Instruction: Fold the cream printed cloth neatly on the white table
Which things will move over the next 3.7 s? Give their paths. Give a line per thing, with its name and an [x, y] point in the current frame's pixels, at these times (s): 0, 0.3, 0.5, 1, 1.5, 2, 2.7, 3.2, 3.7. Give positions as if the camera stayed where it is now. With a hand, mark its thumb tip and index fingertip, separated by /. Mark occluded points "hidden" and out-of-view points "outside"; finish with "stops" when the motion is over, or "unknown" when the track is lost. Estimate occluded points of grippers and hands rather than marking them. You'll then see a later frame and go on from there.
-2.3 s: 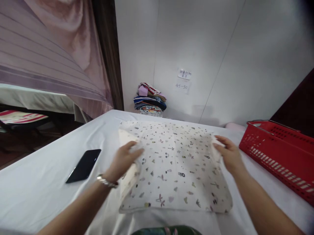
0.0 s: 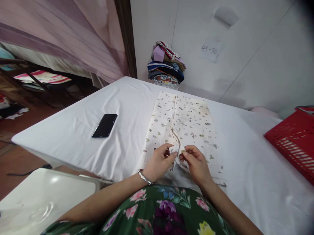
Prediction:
left hand: [176, 154]/[176, 150] [177, 154]/[175, 149] [175, 150]/[175, 150] [174, 149]/[174, 153] [177, 152]/[175, 154] [176, 150]/[174, 153] [178, 152]/[175, 154] [177, 158]/[177, 155] [168, 145]/[170, 146]
right hand: [184, 152]/[184, 151] [181, 154]/[182, 155] [177, 157]/[179, 154] [179, 153]/[179, 152] [178, 155]/[181, 156] [185, 154]/[186, 157] [187, 154]/[187, 154] [181, 156]/[181, 155] [189, 152]/[189, 149]

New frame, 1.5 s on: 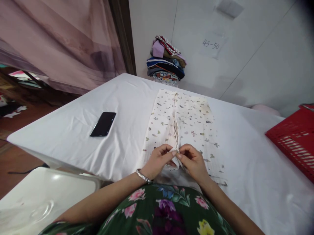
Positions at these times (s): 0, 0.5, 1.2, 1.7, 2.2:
left hand: [177, 152]/[175, 153] [176, 150]/[174, 153] [178, 152]/[175, 154] [177, 158]/[177, 155] [168, 144]/[170, 145]
right hand: [178, 155]/[181, 155] [185, 154]/[187, 156] [187, 154]/[187, 153] [181, 156]/[181, 154] [190, 151]/[189, 149]

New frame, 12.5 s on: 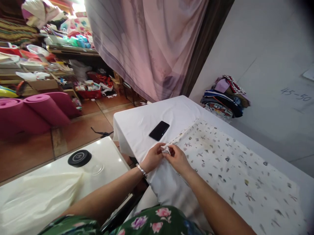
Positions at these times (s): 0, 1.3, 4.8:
cream printed cloth: [228, 171] [229, 168] [206, 163]
left hand: [165, 155]/[166, 146] [162, 154]/[162, 155] [184, 140]/[183, 133]
right hand: [166, 154]/[167, 149] [167, 157]/[163, 152] [297, 203]/[296, 206]

